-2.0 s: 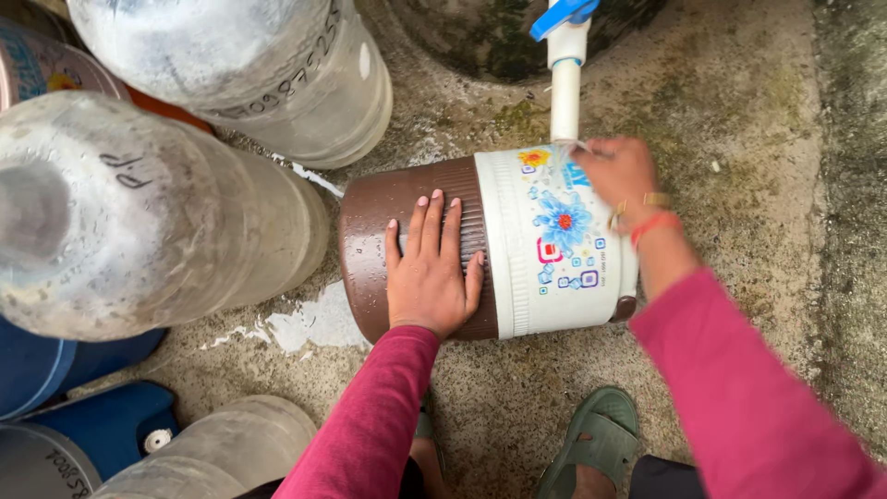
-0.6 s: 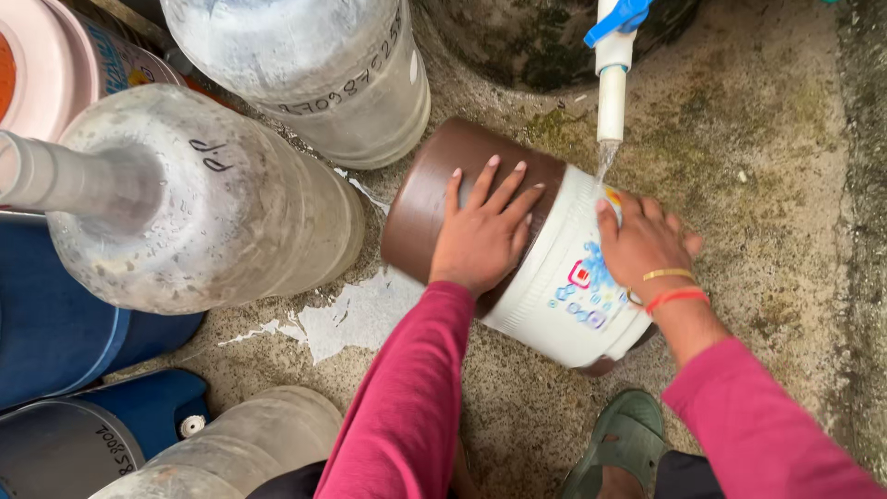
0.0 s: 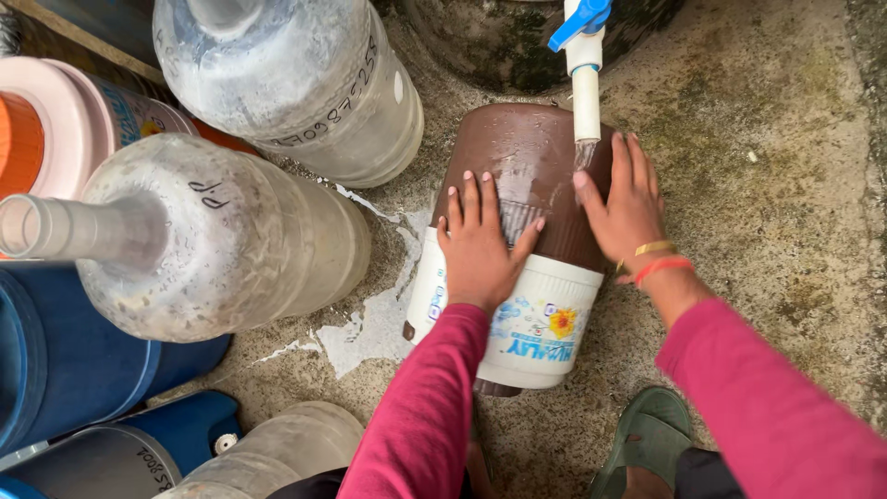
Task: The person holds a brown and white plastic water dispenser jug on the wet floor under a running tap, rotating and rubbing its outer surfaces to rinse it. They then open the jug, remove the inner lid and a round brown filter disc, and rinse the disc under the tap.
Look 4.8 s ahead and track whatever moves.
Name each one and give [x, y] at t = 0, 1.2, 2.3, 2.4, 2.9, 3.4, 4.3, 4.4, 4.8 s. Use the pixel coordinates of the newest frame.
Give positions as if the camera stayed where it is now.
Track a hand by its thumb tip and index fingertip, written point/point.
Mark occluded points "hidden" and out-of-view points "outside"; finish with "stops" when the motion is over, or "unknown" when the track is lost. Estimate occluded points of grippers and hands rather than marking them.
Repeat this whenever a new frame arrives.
brown and white water dispenser jug: [516, 247] [455, 265] [468, 274] [465, 272] [465, 274] [474, 267] [497, 261] [503, 264] [538, 267]
round brown ribbed lid: [496, 390] hidden hidden hidden hidden hidden [374, 338] [374, 327] [400, 245]
left hand: [538, 223]/[481, 173] [448, 198]/[421, 184] [476, 241]/[445, 197] [470, 233]/[439, 192] [470, 236]/[435, 194] [490, 222]/[447, 186] [528, 219]/[481, 185] [537, 223]/[492, 185] [559, 227]/[539, 190]
right hand: [578, 177]/[619, 129] [512, 248]/[550, 185] [579, 201]/[533, 229] [572, 196]/[527, 221] [564, 193]/[536, 228] [582, 186]/[576, 196] [603, 247]/[629, 203] [616, 256]/[639, 220] [663, 261]/[692, 244]

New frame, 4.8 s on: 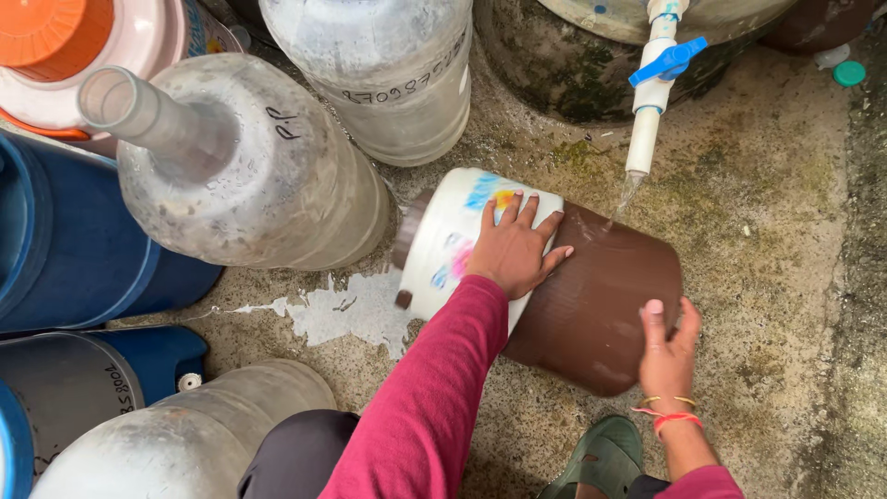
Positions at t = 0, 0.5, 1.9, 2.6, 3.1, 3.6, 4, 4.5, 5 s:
brown and white water dispenser jug: [538, 281] [595, 256] [573, 344] [615, 324] [571, 361] [563, 371] [583, 340] [585, 337] [597, 284]
round brown ribbed lid: [409, 229] [438, 226] [485, 388] [617, 348] [599, 364] [581, 386] [603, 339] [604, 337] [619, 302]
left hand: [570, 248]/[558, 210] [518, 196]/[481, 158] [569, 441]/[562, 432] [662, 462]/[635, 441] [605, 474]/[606, 463] [518, 388]/[463, 349] [490, 330]/[470, 292] [494, 325]/[464, 264] [539, 352]/[479, 205]
right hand: [653, 303]/[678, 295] [716, 261]/[752, 256] [637, 375]/[652, 357] [722, 358]/[741, 336] [651, 450]/[642, 388] [647, 444]/[663, 387] [663, 434]/[699, 358] [660, 442]/[690, 362] [559, 277]/[685, 231]

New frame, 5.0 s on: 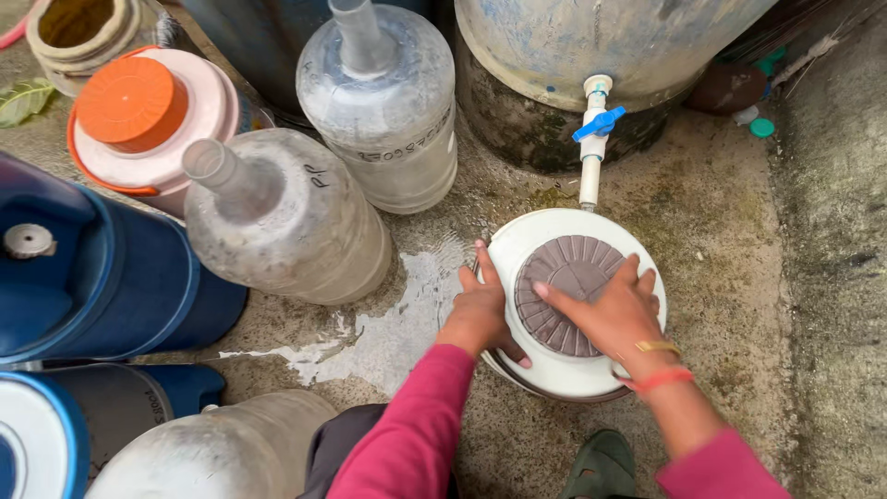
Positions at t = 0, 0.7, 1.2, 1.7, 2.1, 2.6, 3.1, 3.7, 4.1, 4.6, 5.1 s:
brown and white water dispenser jug: [574, 304] [574, 303] [572, 306] [573, 305] [575, 307] [568, 310] [568, 317] [561, 339] [564, 325] [592, 403] [576, 363]
round brown ribbed lid: [574, 294] [567, 297] [570, 289] [579, 293] [574, 293] [730, 233] [679, 348] [676, 364] stops
left hand: [529, 367]/[470, 243] [533, 371]/[482, 239] [530, 377]/[481, 242] [530, 378]/[482, 242] [530, 377]/[482, 242] [518, 387]/[485, 247] [513, 396]/[540, 297] [607, 338]/[556, 334] [574, 385]/[555, 380] [596, 347]/[592, 350] [552, 346]/[574, 284]
right hand: [539, 297]/[642, 256] [621, 359]/[519, 280] [527, 339]/[583, 240] [642, 358]/[518, 319] [552, 368]/[568, 246] [721, 257]/[724, 196] [643, 342]/[704, 354] [641, 257]/[613, 271] [656, 294]/[648, 262] [620, 358]/[651, 345] [603, 268]/[619, 278]

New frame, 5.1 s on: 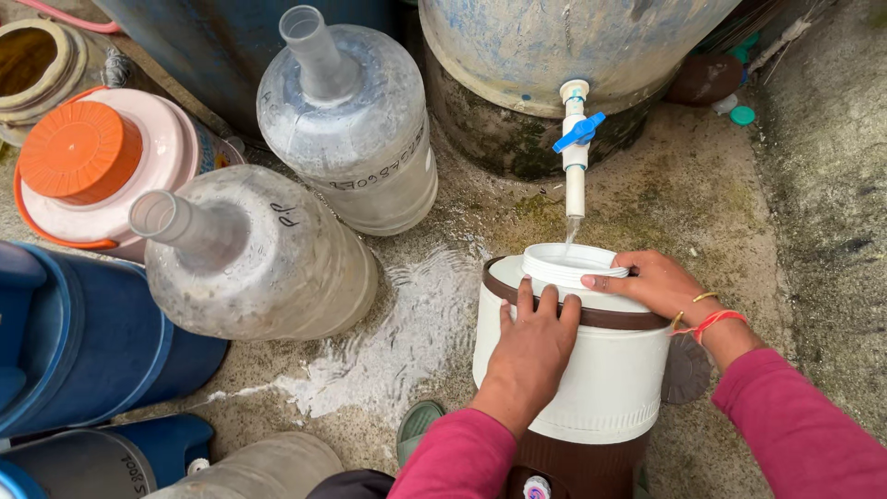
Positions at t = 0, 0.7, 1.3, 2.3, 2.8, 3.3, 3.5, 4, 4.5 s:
brown and white water dispenser jug: [575, 377] [577, 381] [567, 375] [565, 360] [562, 355] [553, 357] [566, 352] [560, 356] [554, 360]
left hand: [549, 364]/[565, 297] [557, 391]/[568, 314] [571, 388]/[540, 292] [571, 361]/[533, 265] [590, 343]/[535, 262] [562, 340]/[497, 251] [582, 337]/[525, 250] [566, 336]/[510, 254] [558, 358]/[496, 275]
right hand: [594, 276]/[611, 283] [632, 269]/[624, 280] [637, 280]/[616, 280] [572, 272]/[586, 234] [599, 259]/[615, 216] [604, 278]/[609, 252] [626, 266]/[625, 247] [617, 264]/[615, 248] [607, 280]/[610, 260]

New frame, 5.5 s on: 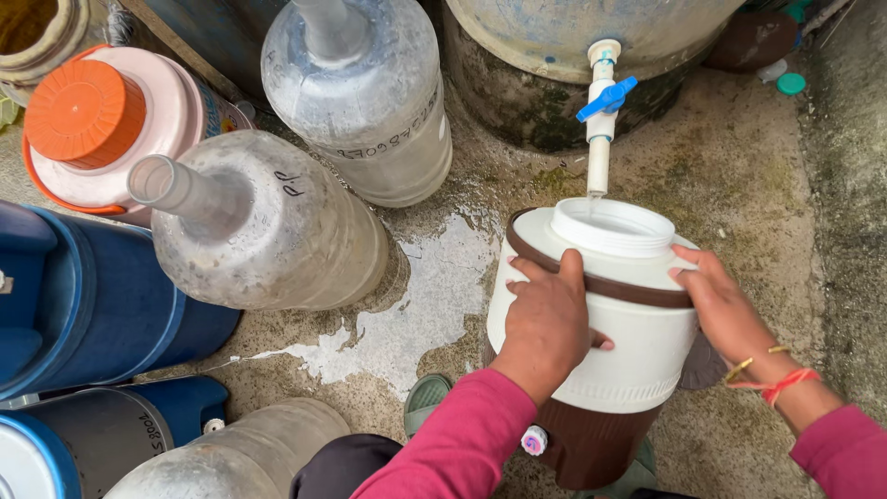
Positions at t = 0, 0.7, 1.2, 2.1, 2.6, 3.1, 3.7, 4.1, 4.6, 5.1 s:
brown and white water dispenser jug: [592, 344] [586, 342] [592, 340] [584, 341] [598, 345] [582, 334] [570, 332] [589, 343] [582, 336] [578, 335]
left hand: [610, 345]/[553, 263] [596, 348]/[542, 269] [609, 336]/[560, 260] [586, 341]/[541, 264] [606, 343]/[569, 261] [584, 315]/[547, 238] [566, 321]/[524, 240] [588, 342]/[556, 258] [553, 329]/[564, 251] [534, 306]/[550, 249]
right hand: [677, 273]/[668, 252] [666, 270]/[666, 250] [680, 261]/[672, 245] [655, 270]/[661, 246] [677, 296]/[687, 262] [639, 260]/[657, 230] [612, 276]/[640, 228] [646, 308]/[673, 257] [623, 337]/[642, 243] [611, 348]/[617, 242]

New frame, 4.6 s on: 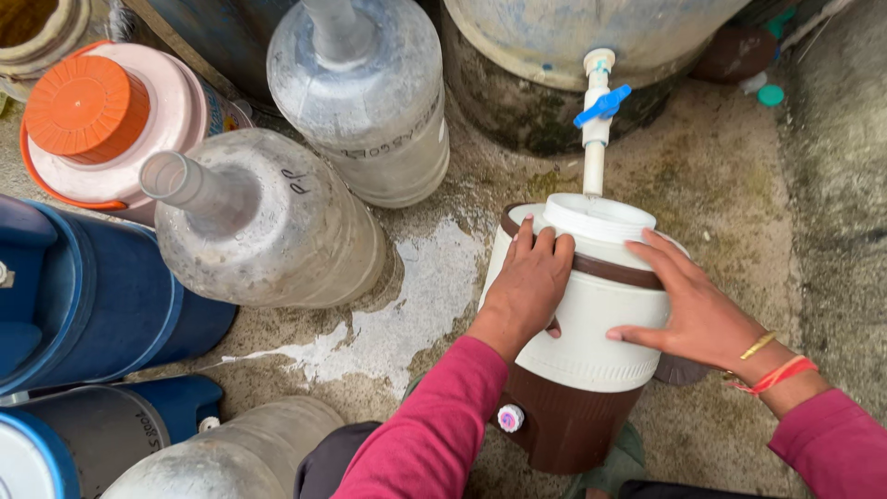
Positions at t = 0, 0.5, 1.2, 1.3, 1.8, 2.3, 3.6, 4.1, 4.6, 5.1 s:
left hand: [548, 327]/[558, 251] [529, 304]/[545, 249] [534, 324]/[553, 264] [533, 326]/[551, 263] [532, 330]/[548, 263] [531, 331]/[550, 260] [528, 334]/[544, 263] [529, 332]/[544, 261] [529, 340]/[530, 270] [562, 320]/[572, 265]
right hand: [614, 335]/[632, 244] [603, 346]/[609, 243] [605, 359]/[615, 254] [603, 359]/[614, 255] [604, 359]/[611, 254] [581, 345]/[602, 247] [595, 357]/[609, 253] [599, 352]/[604, 251] [582, 363]/[587, 262] [608, 357]/[629, 259]

